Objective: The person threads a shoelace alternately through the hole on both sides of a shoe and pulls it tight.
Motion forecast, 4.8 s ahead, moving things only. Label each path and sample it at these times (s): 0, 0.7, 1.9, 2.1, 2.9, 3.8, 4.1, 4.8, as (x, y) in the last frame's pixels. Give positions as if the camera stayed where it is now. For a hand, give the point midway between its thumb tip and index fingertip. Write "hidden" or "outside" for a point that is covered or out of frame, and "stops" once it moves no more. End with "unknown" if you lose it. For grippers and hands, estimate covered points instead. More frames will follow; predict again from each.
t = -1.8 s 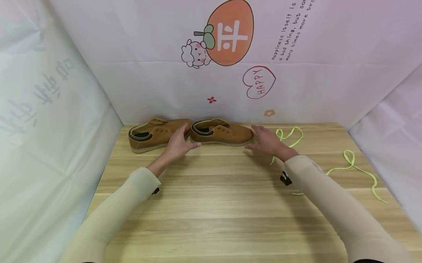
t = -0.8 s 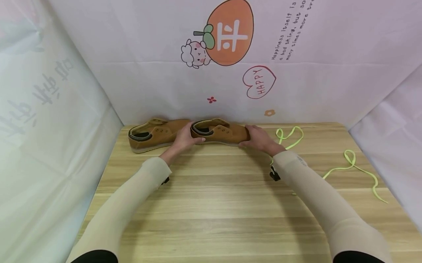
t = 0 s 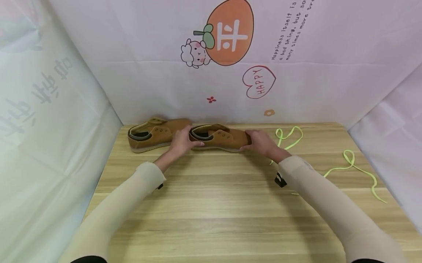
brown leather shoe: (220, 140) (215, 158) (215, 174) stops
left hand: (203, 135) (195, 155) (194, 174) (194, 174) (197, 171) (215, 173) (220, 174) (223, 175)
right hand: (246, 142) (244, 161) (244, 177) (245, 177) (260, 178) (294, 193) (299, 195) (302, 195)

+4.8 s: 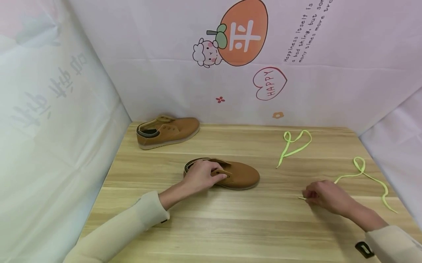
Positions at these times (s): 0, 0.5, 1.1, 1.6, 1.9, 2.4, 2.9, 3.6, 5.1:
neon yellow shoelace: (362, 172) (358, 175) (336, 185) (319, 193) (311, 190) (303, 178) stops
right hand: (310, 200) (299, 195) (272, 190) (253, 190) (242, 189) (236, 187) (233, 185) (234, 182) (230, 180)

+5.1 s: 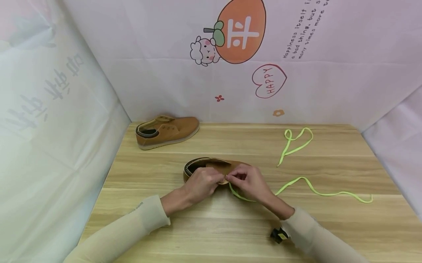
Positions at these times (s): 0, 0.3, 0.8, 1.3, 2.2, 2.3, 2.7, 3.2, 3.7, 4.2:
neon yellow shoelace: (303, 178) (300, 179) (274, 191) (256, 191) (232, 185) stops
left hand: (227, 181) (226, 180) (225, 181) (227, 180) (229, 179) (229, 177) (227, 157) (229, 161) (228, 157) (227, 155)
right hand: (230, 179) (235, 171) (245, 157) (254, 143) (279, 110) (281, 107) (281, 107) (277, 114) (267, 128) (251, 150)

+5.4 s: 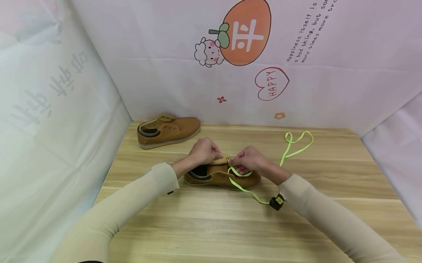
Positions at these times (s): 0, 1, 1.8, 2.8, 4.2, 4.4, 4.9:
neon yellow shoelace: (233, 183) (233, 182) (234, 183) (233, 182) (228, 170) (228, 169) (229, 163)
right hand: (234, 166) (232, 159) (232, 161) (246, 139) (297, 113) (303, 111) (312, 110)

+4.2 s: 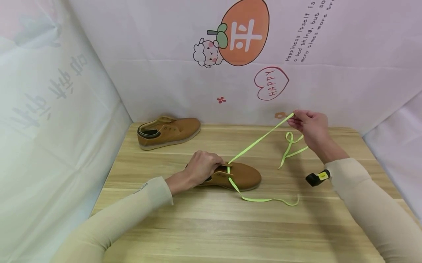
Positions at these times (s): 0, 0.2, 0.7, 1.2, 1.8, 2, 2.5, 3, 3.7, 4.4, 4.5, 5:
neon yellow shoelace: (229, 170) (229, 169) (229, 164) (229, 164) (229, 165) (229, 165) (229, 166) (229, 168) (229, 168) (236, 189) stops
left hand: (227, 165) (227, 165) (228, 165) (228, 164) (226, 161) (224, 162) (223, 171) (226, 176) stops
right hand: (297, 112) (303, 110) (312, 110) (306, 115) (293, 121) (285, 127) (270, 143) (254, 165) (243, 179) (233, 182) stops

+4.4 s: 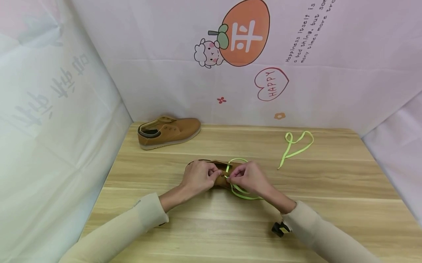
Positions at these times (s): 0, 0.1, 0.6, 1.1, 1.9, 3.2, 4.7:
neon yellow shoelace: (235, 189) (235, 189) (234, 190) (234, 191) (234, 192) (233, 191) (230, 177)
right hand: (233, 182) (233, 182) (230, 180) (229, 180) (229, 177) (229, 179) (241, 152)

